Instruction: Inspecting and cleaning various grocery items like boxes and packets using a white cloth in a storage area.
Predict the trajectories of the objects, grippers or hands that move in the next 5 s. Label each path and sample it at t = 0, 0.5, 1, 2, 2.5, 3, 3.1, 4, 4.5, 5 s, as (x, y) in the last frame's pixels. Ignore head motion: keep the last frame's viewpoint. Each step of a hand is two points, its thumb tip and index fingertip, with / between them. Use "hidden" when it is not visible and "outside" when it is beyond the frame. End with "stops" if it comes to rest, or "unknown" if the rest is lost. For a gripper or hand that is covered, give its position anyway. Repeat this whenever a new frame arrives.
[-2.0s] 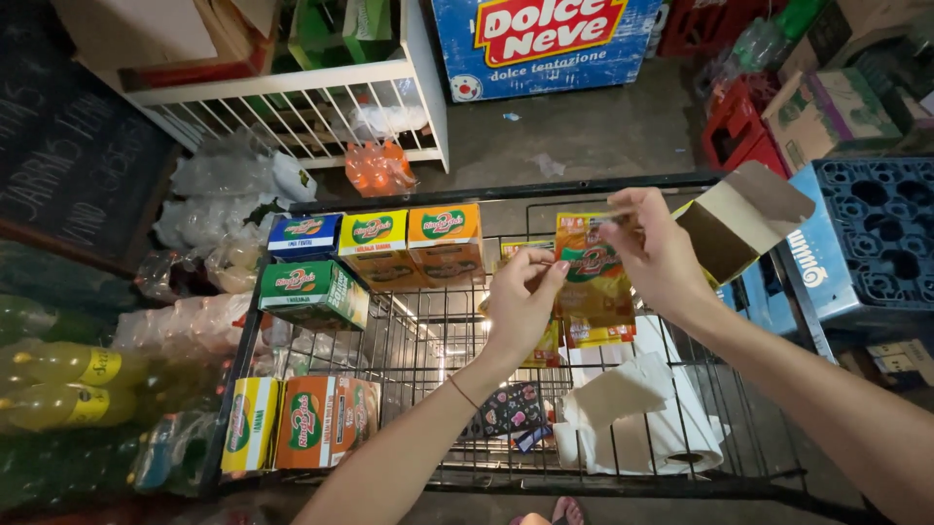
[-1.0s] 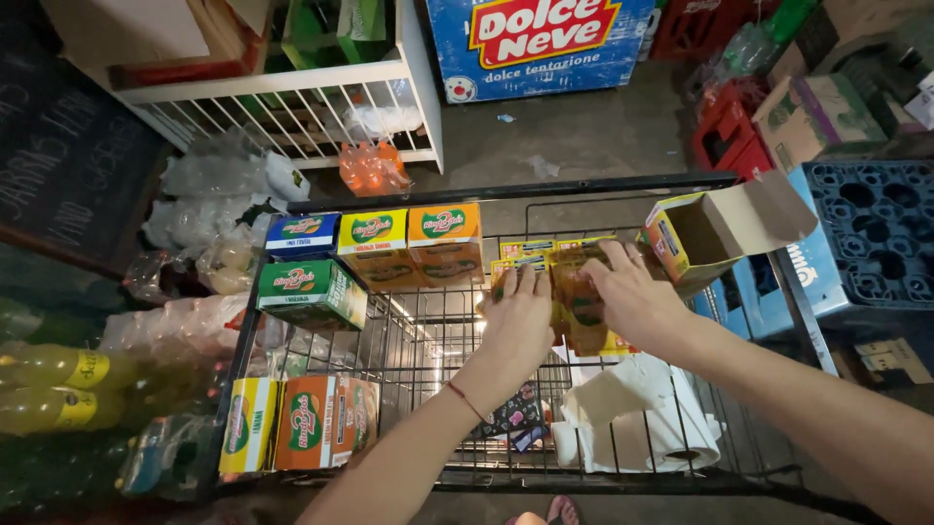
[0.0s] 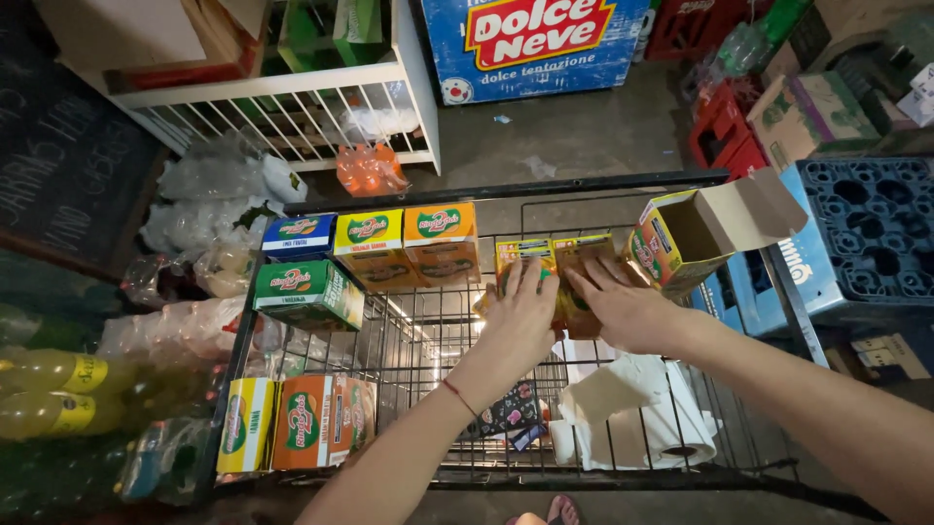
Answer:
open yellow drink-mix box: (692, 236) (687, 233) (693, 227) (583, 209) (556, 264) (560, 278) (555, 264) (551, 228) (518, 199) (563, 194)
yellow-orange drink-mix sachet: (590, 296) (607, 311) stops
yellow-orange drink-mix sachet: hidden hidden hidden hidden hidden hidden hidden hidden (651, 162) (643, 232)
left hand: (549, 332)/(553, 284) (595, 318)/(566, 259) (575, 328)/(577, 275) (552, 255)/(505, 204) (534, 326)/(479, 250) (536, 345)/(487, 269) (526, 331)/(481, 257) (496, 258)/(466, 215) (467, 237)/(461, 213) (522, 246)/(508, 220)
right hand: (612, 323)/(571, 268) (642, 231)/(666, 212) (644, 257)/(668, 247) (596, 260)/(596, 227) (584, 317)/(564, 263) (603, 324)/(571, 269) (597, 311)/(559, 256) (590, 269)/(565, 249) (656, 196)/(662, 159) (617, 246)/(625, 229)

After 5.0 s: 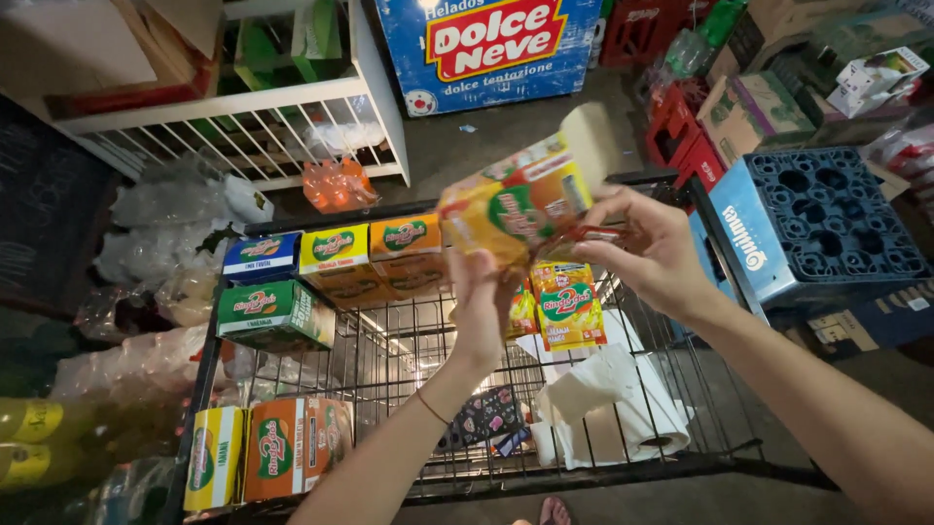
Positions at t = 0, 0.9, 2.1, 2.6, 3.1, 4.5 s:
open yellow drink-mix box: (518, 201) (658, 220) (674, 240) stops
yellow-orange drink-mix sachet: (598, 233) (608, 266) (542, 266) (523, 274) (513, 275) (518, 280)
left hand: (485, 255)/(470, 229) (529, 273)/(508, 243) (534, 273)/(541, 267) (545, 273)/(516, 256) (507, 262)/(489, 251) (497, 263)/(475, 230)
right hand: (575, 248)/(581, 231) (621, 270)/(618, 251) (558, 277)/(559, 266) (550, 289)/(548, 281) (525, 288)/(539, 240) (558, 254)/(543, 255)

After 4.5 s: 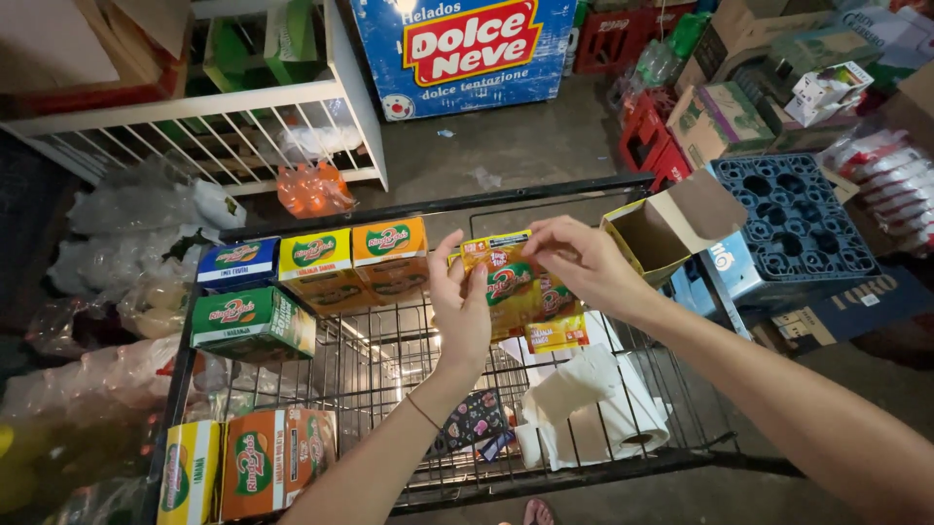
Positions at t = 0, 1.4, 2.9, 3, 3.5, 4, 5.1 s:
open yellow drink-mix box: (657, 238) (657, 238) (662, 228) (663, 226) (654, 217) (579, 205) (498, 267)
yellow-orange drink-mix sachet: (504, 281) (512, 336) stops
left hand: (482, 265)/(459, 232) (488, 266)/(464, 229) (505, 275)/(480, 246) (506, 275)/(481, 245) (512, 281)/(487, 250) (543, 274)/(508, 238) (443, 321)/(438, 260)
right hand: (542, 255)/(528, 256) (514, 324)/(508, 321) (596, 249)/(616, 207) (600, 254)/(618, 221) (615, 257)/(626, 239) (567, 232)/(570, 212) (554, 321)/(517, 284)

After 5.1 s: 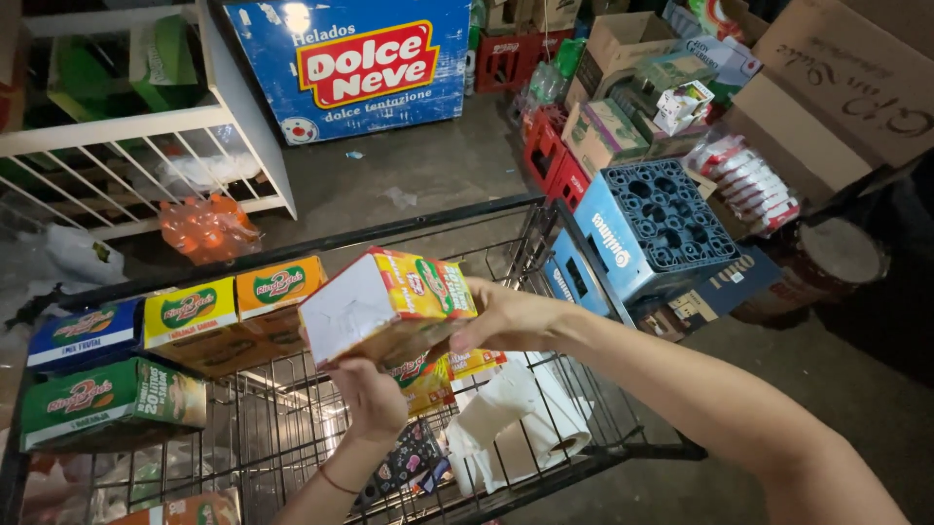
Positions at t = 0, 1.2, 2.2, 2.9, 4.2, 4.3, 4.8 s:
open yellow drink-mix box: (388, 308) (365, 273) (444, 243) (523, 247) stops
yellow-orange drink-mix sachet: hidden (480, 323) (515, 311) (553, 315) (426, 297) (423, 295) (407, 304)
piece of white paper towel: (493, 407) (493, 407) (493, 407) (493, 407) (493, 407) (493, 407) (473, 429)
left hand: (342, 368)/(334, 300) (309, 295)/(325, 271) (409, 306)/(386, 280) (448, 315)/(422, 297) (426, 307)/(411, 300) (420, 308)/(409, 303) (400, 303)/(373, 294)
right hand: (459, 350)/(420, 316) (447, 304)/(455, 285) (473, 268)/(537, 268) (535, 282)/(544, 273) (449, 345)/(443, 341) (443, 444)/(461, 404) (500, 403)/(484, 405)

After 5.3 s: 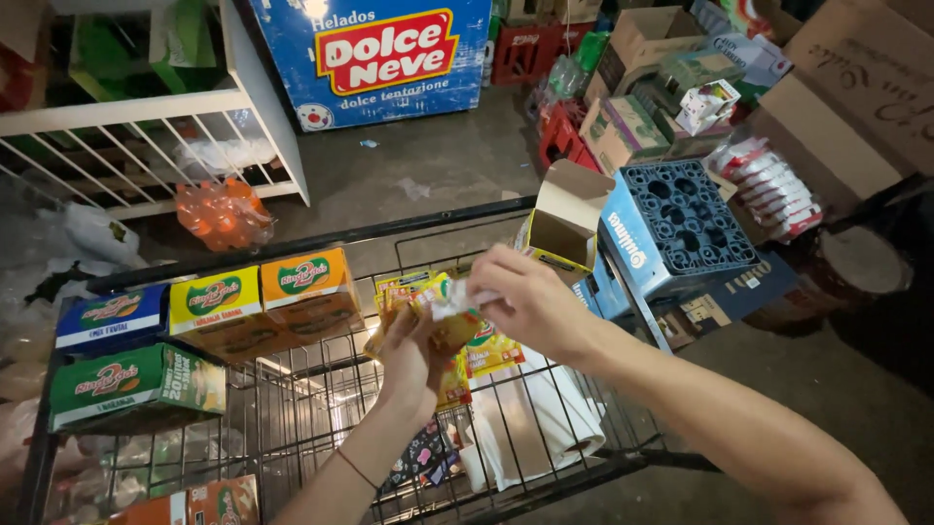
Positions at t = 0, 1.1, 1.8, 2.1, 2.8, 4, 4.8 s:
open yellow drink-mix box: (560, 233) (560, 233) (560, 233) (560, 233) (560, 233) (560, 233) (533, 249)
yellow-orange drink-mix sachet: (435, 314) (412, 322) (405, 294) (403, 299) (413, 319) (423, 285) (565, 235)
piece of white paper towel: (458, 299) (431, 315) (421, 299) (386, 328) (403, 289) (484, 304) hidden
left hand: (430, 308)/(428, 296) (412, 299)/(433, 294) (376, 285)/(396, 272) (385, 290)/(406, 275) (381, 289)/(429, 267) (424, 302)/(399, 281) (456, 313)/(460, 302)
right hand: (477, 302)/(470, 295) (466, 320)/(424, 305) (473, 315)/(432, 301) (438, 351)/(396, 331) (420, 344)/(406, 288) (451, 312)/(468, 290) (581, 213)/(585, 215)

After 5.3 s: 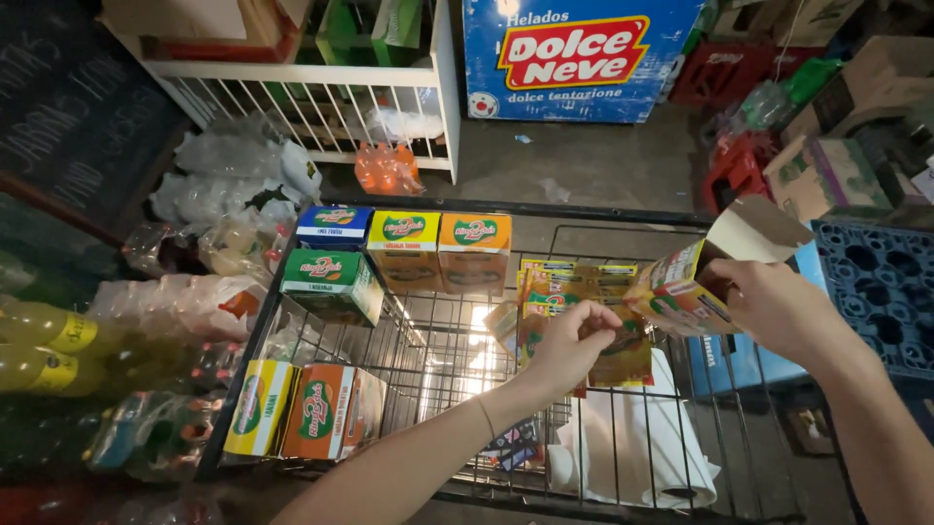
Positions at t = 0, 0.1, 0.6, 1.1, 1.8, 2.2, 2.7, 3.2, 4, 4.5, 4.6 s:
open yellow drink-mix box: (693, 284) (693, 284) (702, 285) (707, 292) (725, 274) (750, 261) stops
yellow-orange drink-mix sachet: (541, 341) (541, 341) (541, 341) (541, 341) (541, 341) (541, 341) (541, 341) (571, 347) (575, 339) (571, 252) (560, 250)
piece of white paper towel: hidden hidden hidden hidden (863, 337) (655, 305) (606, 275) (636, 252) (623, 236) (612, 263) (610, 280)
left hand: (610, 333)/(617, 330) (613, 338)/(619, 335) (613, 339)/(621, 336) (617, 342)/(623, 338) (612, 347)/(627, 339) (658, 350)/(627, 288) (576, 271)/(573, 278) (553, 367)/(564, 311) (586, 360)/(583, 285) (544, 218)/(540, 198) (529, 213)/(545, 203)
right hand: (738, 293)/(708, 288) (735, 294)/(714, 289) (742, 295)/(727, 280) (744, 295)/(741, 301) (745, 303)/(742, 307) (663, 279)/(649, 251) (609, 290)/(617, 243) (665, 239)/(668, 216) (652, 255)/(618, 244) (628, 229)/(598, 256) (594, 262)/(582, 273)

